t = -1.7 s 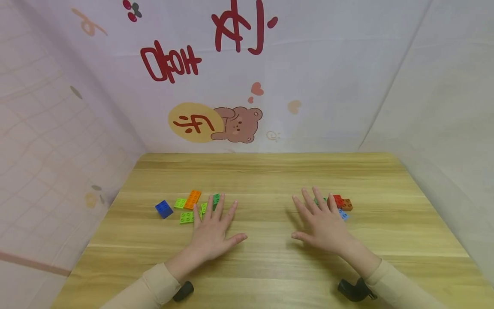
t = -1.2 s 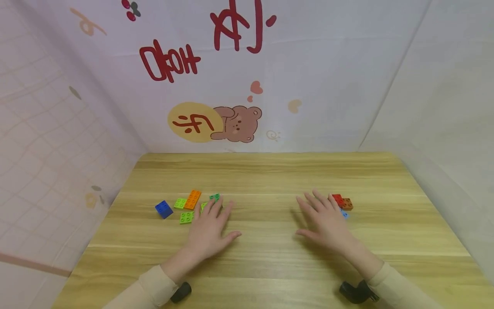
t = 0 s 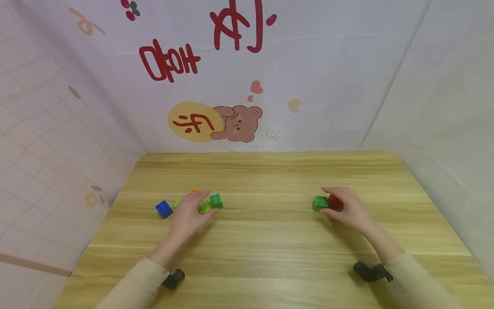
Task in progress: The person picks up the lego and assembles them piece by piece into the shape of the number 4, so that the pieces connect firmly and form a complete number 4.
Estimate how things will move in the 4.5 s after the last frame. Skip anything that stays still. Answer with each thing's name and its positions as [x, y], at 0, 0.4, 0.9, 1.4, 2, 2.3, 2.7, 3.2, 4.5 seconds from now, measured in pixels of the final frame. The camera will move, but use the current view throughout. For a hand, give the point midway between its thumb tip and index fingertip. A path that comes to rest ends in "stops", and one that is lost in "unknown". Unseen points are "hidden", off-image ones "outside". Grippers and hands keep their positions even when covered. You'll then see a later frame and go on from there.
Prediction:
green square brick: [216, 201] [216, 201] [216, 201] [216, 201] [220, 201] [226, 202] [239, 204] [247, 206] [269, 204]
green square brick: [320, 203] [320, 203] [320, 203] [320, 204] [311, 203] [304, 204] [293, 210] [282, 215] [271, 215]
left hand: [214, 202] [212, 201] [213, 200] [216, 200] [220, 200] [226, 201] [239, 203] [248, 205] [271, 203]
right hand: [324, 202] [325, 201] [323, 202] [322, 204] [313, 204] [306, 206] [294, 211] [281, 216] [271, 212]

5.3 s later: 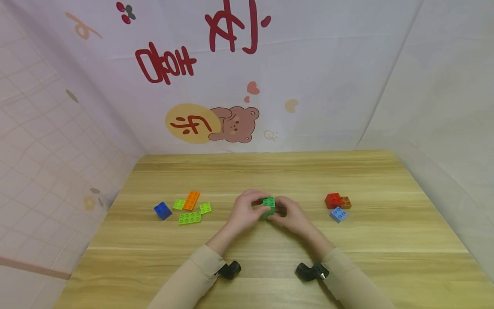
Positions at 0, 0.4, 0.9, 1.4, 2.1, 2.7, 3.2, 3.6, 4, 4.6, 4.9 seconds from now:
left hand: [271, 204] [272, 204] [271, 203] [272, 203] [271, 205] [271, 205] [271, 205] [265, 201] [244, 203] [214, 205] [202, 206]

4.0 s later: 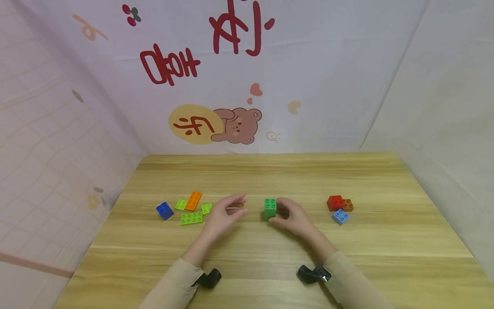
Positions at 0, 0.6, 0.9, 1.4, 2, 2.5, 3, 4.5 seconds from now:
long lime green plate: [191, 219] [191, 219] [191, 219] [191, 219] [191, 219] [193, 218] [193, 220] [236, 211]
left hand: [246, 204] [216, 206] [204, 206] [192, 211] [196, 218] [197, 220] [197, 220] [241, 213]

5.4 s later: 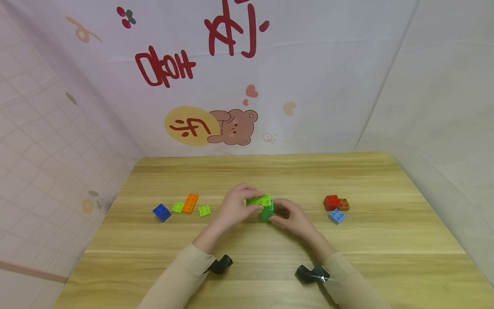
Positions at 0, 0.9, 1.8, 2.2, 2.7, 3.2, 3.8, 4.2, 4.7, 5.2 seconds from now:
left hand: [264, 202] [268, 204] [269, 204] [269, 205] [269, 205] [269, 203] [245, 198] [225, 196] [205, 190] [196, 192]
right hand: [269, 213] [270, 213] [270, 213] [269, 213] [270, 213] [270, 213] [270, 213] [274, 207] [271, 203] [268, 203]

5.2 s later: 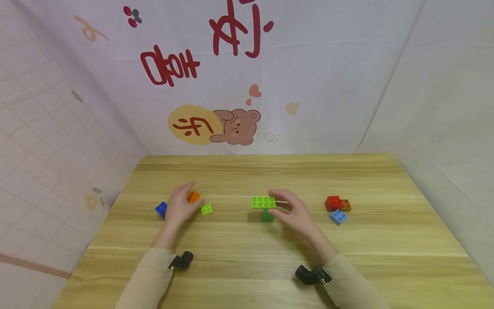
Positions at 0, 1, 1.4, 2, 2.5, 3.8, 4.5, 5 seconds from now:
long orange plate: [194, 197] [194, 199] [195, 199] [193, 194] [202, 193] [242, 195] [254, 201] [253, 202]
left hand: [198, 191] [196, 197] [197, 199] [195, 194] [206, 193] [250, 195] [260, 201] [260, 202]

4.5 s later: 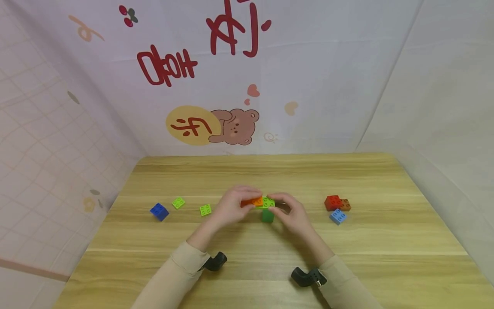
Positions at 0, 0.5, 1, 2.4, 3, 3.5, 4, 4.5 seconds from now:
left hand: [259, 201] [259, 202] [259, 202] [260, 202] [260, 203] [243, 197] [219, 200] [207, 205]

